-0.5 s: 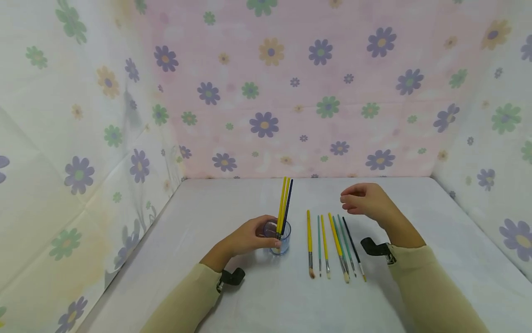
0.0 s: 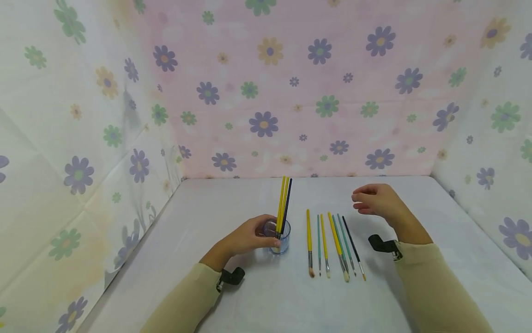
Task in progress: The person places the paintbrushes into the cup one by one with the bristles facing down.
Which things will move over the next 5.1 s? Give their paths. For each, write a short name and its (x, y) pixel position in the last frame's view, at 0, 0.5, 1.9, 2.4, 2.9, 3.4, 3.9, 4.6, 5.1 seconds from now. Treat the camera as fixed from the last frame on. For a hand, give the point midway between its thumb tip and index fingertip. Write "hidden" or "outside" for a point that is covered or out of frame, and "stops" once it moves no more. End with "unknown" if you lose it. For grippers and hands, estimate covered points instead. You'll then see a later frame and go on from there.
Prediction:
thin dark navy paintbrush: (353, 248) (353, 248) (354, 247) (354, 247) (352, 248) (356, 246) (356, 242) (349, 232) (340, 218)
right hand: (347, 196) (349, 207) (342, 227) (343, 227) (343, 229) (343, 229) (344, 221) (340, 211) (335, 198)

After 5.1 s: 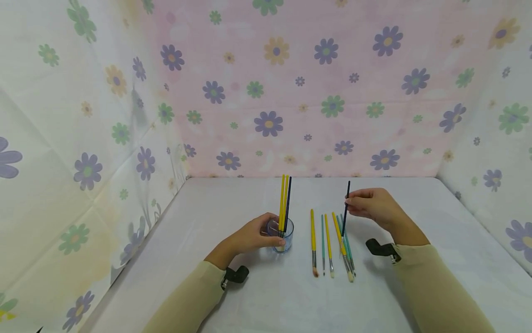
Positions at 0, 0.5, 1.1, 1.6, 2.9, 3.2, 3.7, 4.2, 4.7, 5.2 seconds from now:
thin dark navy paintbrush: (345, 218) (339, 202) (335, 189) (324, 192) (301, 215) (297, 220) (295, 220) (294, 219) (291, 215) (291, 215)
right hand: (340, 198) (339, 187) (339, 177) (328, 182) (301, 203) (297, 207) (295, 209) (295, 211) (305, 203) (315, 203)

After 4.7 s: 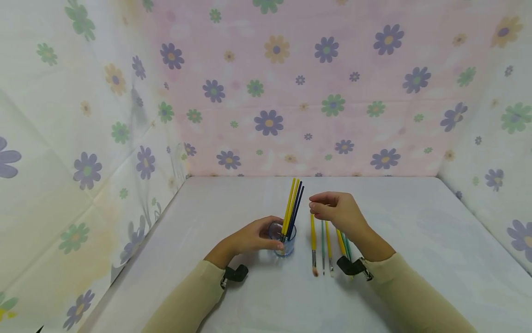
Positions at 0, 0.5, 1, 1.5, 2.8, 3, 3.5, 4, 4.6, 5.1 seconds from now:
thin teal paintbrush: (347, 246) (347, 246) (347, 246) (347, 246) (347, 246) (347, 246) (349, 245) (352, 245) (358, 245) (361, 245)
right hand: (305, 203) (315, 202) (335, 201) (343, 208) (345, 231) (343, 231) (342, 235) (345, 234) (349, 235) (350, 235)

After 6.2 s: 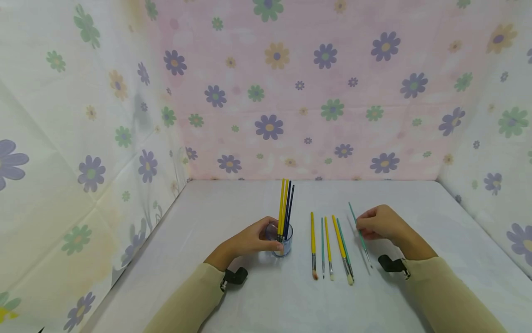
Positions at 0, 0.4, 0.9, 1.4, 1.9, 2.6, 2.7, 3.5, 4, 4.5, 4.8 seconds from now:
thin teal paintbrush: (361, 235) (358, 229) (354, 218) (345, 197) (330, 193) (308, 201) (304, 204) (297, 213) (294, 219) stops
right hand: (351, 223) (350, 217) (346, 205) (340, 188) (327, 186) (304, 197) (301, 200) (293, 210) (291, 213) (293, 212) (296, 210)

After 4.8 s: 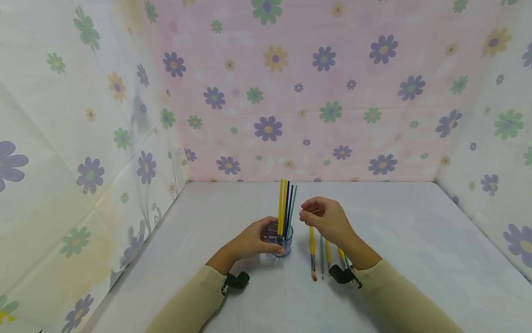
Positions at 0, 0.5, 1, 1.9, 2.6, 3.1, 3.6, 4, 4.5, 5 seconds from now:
teal paintbrush with dark tip: (344, 250) (344, 250) (344, 250) (344, 250) (346, 250) (350, 251) (355, 251) (358, 250) (357, 245) (352, 240)
right hand: (295, 212) (305, 208) (321, 206) (335, 224) (337, 231) (340, 231) (343, 233) (345, 232) (345, 226) (342, 218)

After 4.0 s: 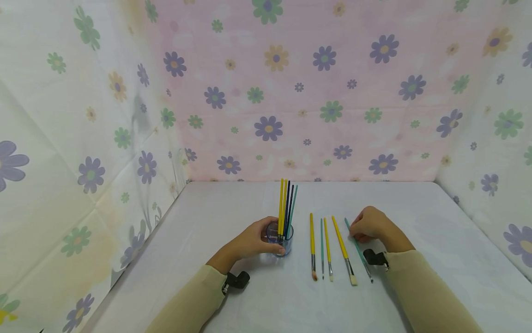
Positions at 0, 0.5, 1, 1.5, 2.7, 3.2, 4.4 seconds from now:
teal paintbrush with dark tip: (358, 250) (357, 245) (353, 240) (347, 230) (331, 203) (320, 196) (291, 214)
right hand: (346, 232) (345, 226) (343, 218) (339, 209) (329, 187) (320, 182) (287, 201)

